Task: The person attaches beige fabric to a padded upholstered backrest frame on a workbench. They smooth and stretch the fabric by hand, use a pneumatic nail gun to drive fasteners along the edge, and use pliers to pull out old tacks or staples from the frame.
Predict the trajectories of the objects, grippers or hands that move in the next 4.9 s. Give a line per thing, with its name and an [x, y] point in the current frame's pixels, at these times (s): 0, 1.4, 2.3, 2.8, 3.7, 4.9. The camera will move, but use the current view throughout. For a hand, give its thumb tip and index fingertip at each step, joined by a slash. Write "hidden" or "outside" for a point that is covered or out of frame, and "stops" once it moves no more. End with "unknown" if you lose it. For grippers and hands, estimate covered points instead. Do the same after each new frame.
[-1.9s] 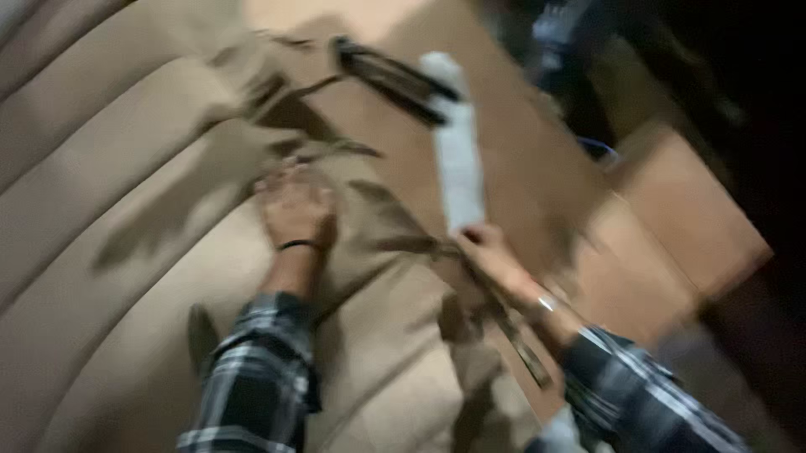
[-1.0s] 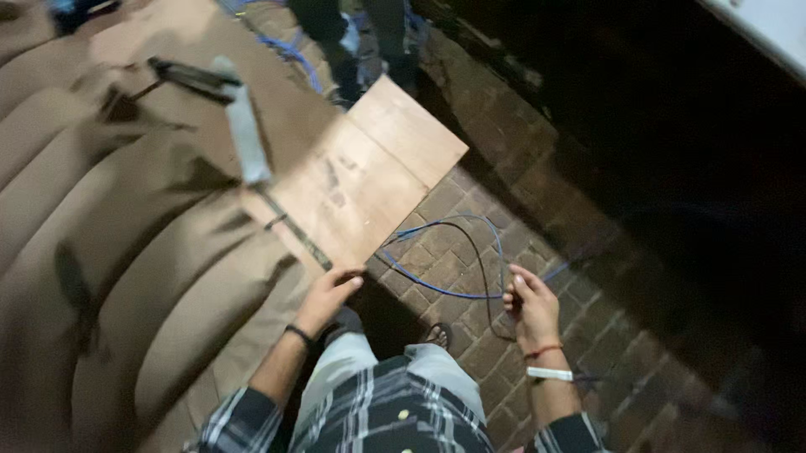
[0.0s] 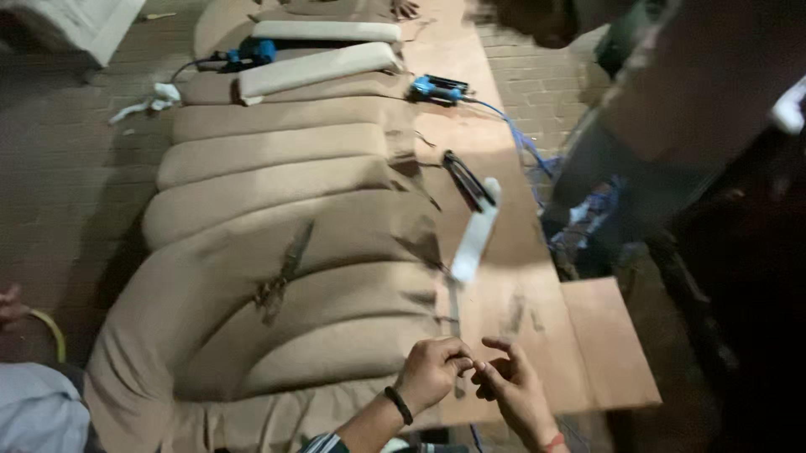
blue pneumatic nail gun: [440, 89] [440, 89] [480, 219] [452, 189] stops
left hand: [467, 361]/[468, 361] [380, 171]/[363, 154] [378, 177]/[361, 159] [377, 175]/[361, 156] [386, 178]/[384, 180] [385, 176]/[382, 178]
right hand: [480, 362]/[482, 342] [432, 109]/[440, 100] [480, 232]/[490, 220] [409, 186]/[415, 170] [434, 153]/[430, 164] [433, 157]/[432, 164]

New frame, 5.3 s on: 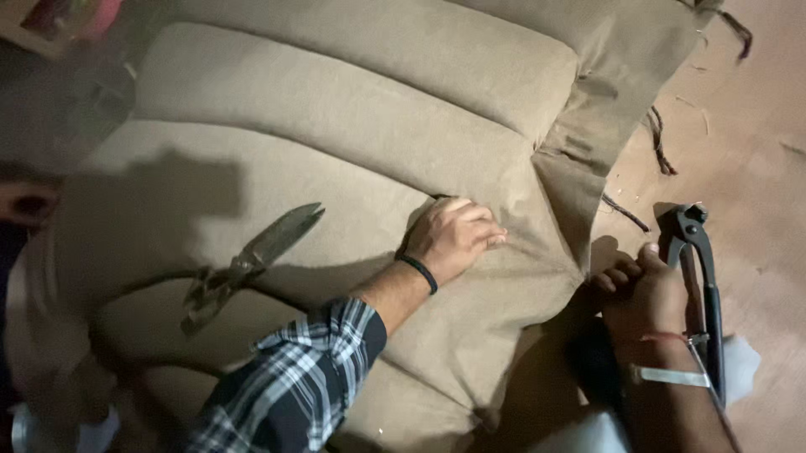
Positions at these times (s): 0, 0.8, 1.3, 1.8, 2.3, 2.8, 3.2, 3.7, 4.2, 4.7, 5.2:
blue pneumatic nail gun: [617, 384] [617, 384] [617, 384] [617, 384] [662, 392] [566, 266] [533, 238] [537, 236] [542, 234] [529, 236] [676, 214]
left hand: [502, 239]/[497, 236] [344, 153]/[342, 156] [498, 240]/[449, 153] [478, 230]/[439, 151] [487, 235]/[447, 154] [497, 233]/[450, 155] [497, 227]/[451, 152] [479, 210]/[455, 153] [481, 228]/[455, 156] [481, 218]/[453, 157] [516, 179]/[516, 129]
right hand: [645, 244]/[639, 262] [552, 263]/[574, 263] [518, 253]/[536, 251] [500, 239]/[522, 245] [611, 414]/[684, 377] [564, 294]/[583, 280] [528, 264]/[561, 259] [530, 268]/[570, 259] [540, 261]/[567, 252] [535, 266]/[570, 258] [661, 249]/[702, 213]

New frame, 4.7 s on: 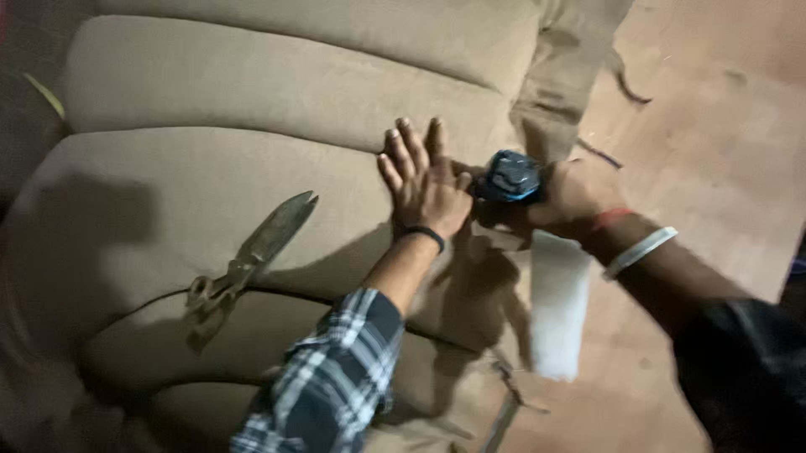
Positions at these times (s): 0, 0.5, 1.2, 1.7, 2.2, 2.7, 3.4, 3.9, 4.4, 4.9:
blue pneumatic nail gun: [519, 182] [640, 145] [662, 159] [662, 159] [662, 159] [662, 159] [662, 159] [662, 159] [662, 159] [640, 127]
white foam strip: [558, 305] [558, 305] [558, 305] [635, 219] [583, 232] [580, 231] [547, 199] [532, 204] outside outside
left hand: [465, 175]/[432, 120] [493, 133]/[488, 85] [506, 199]/[496, 145] [548, 203]/[522, 136] [530, 185]/[519, 143] [536, 224]/[509, 179] [528, 235]/[487, 192] [524, 247]/[484, 203] [509, 252]/[485, 216] [533, 158]/[491, 114]
right hand: [521, 212]/[550, 200] [626, 180]/[656, 143] [556, 147]/[559, 130] [630, 211]/[647, 190] [595, 263]/[601, 237] [589, 248]/[591, 228] [545, 218]/[559, 207] [529, 222]/[544, 203] [672, 49]/outside [604, 155]/[627, 93]

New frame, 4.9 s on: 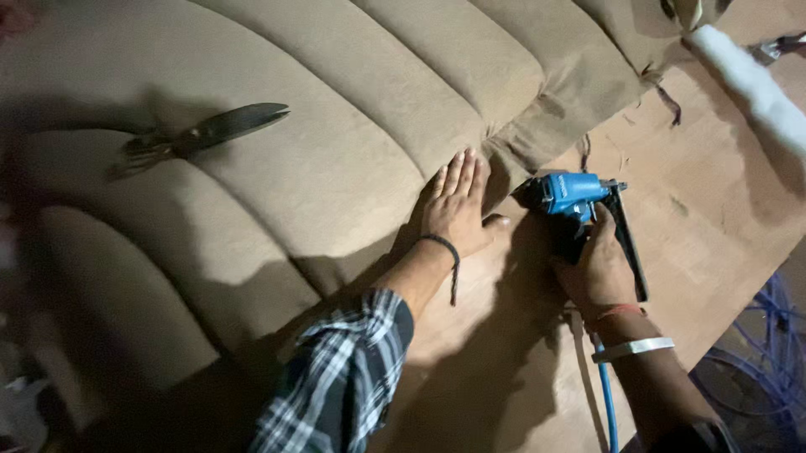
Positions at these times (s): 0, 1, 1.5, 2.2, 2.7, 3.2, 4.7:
blue pneumatic nail gun: [584, 220] [532, 150] [517, 148] [506, 163] [563, 174] [567, 184] [567, 184]
left hand: [497, 218]/[479, 162] [496, 237]/[479, 185] [497, 235]/[485, 183] [482, 219]/[476, 207] [436, 194]/[454, 167] [429, 188]/[444, 173] [432, 183]/[419, 103]
right hand: [558, 250]/[596, 205] [522, 173]/[531, 168] [513, 169]/[524, 159] [503, 183]/[515, 184] [500, 196]/[514, 179] [444, 194]/[452, 187] [448, 201]/[444, 188]

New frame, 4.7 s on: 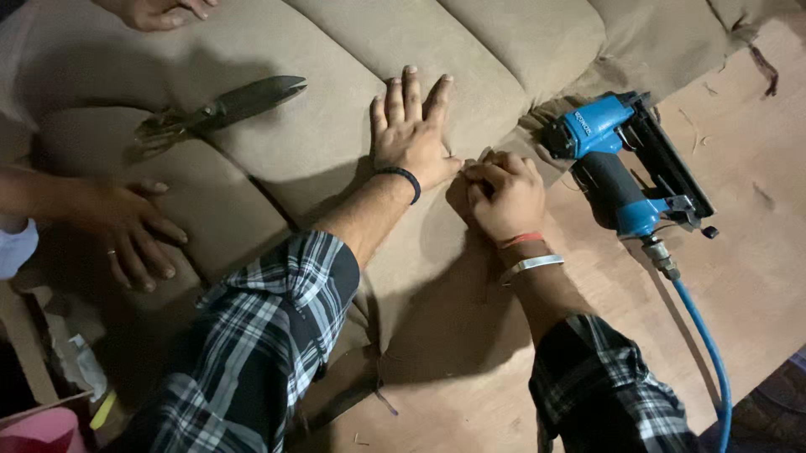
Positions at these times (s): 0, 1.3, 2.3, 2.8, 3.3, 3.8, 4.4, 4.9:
blue pneumatic nail gun: [622, 164] [528, 156] [564, 180] [610, 216] [603, 206] [615, 252] stops
left hand: [458, 165]/[443, 71] [450, 153]/[446, 67] [455, 158]/[448, 72] [453, 136]/[447, 73] [383, 195]/[358, 142] [389, 186]/[364, 135] [376, 254]/[365, 185] [370, 261]/[361, 191]
right hand: [476, 185]/[471, 170] [519, 183]/[540, 185] [557, 205]/[572, 186] [575, 241]/[616, 188] [574, 232]/[615, 189] [558, 259]/[578, 226] [404, 360]/[420, 343] [412, 367]/[428, 336]

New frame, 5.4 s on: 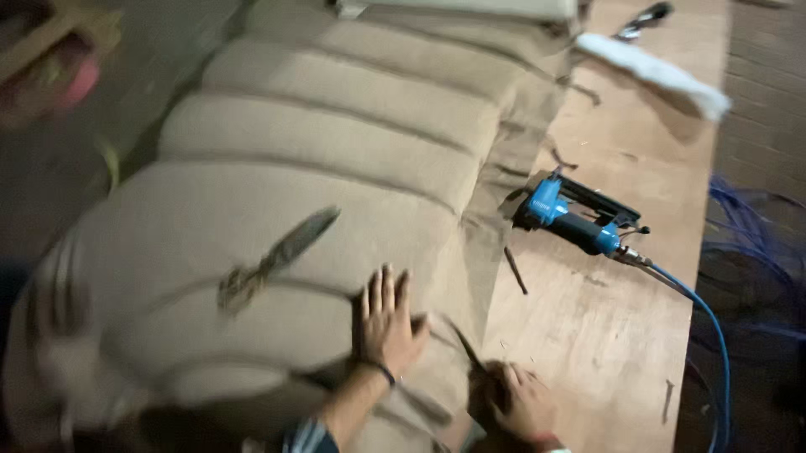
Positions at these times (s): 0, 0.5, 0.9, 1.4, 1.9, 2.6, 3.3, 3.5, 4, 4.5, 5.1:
black-handled hand tool: [644, 20] [644, 20] [644, 20] [644, 20] [644, 20] [644, 20] [634, 7] [620, 25] [696, 175] outside outside
left hand: [427, 317]/[401, 271] [432, 332]/[404, 281] [403, 364]/[392, 330] outside outside outside/[729, 442] [621, 205]/[609, 207] [613, 241]/[599, 241] [660, 309]/[645, 295] outside outside
right hand: [491, 393]/[498, 362] [481, 390]/[496, 363] [572, 446]/[568, 440] outside outside outside [613, 38]/[601, 17] [594, 48]/[590, 28] [677, 189]/[668, 180] outside outside

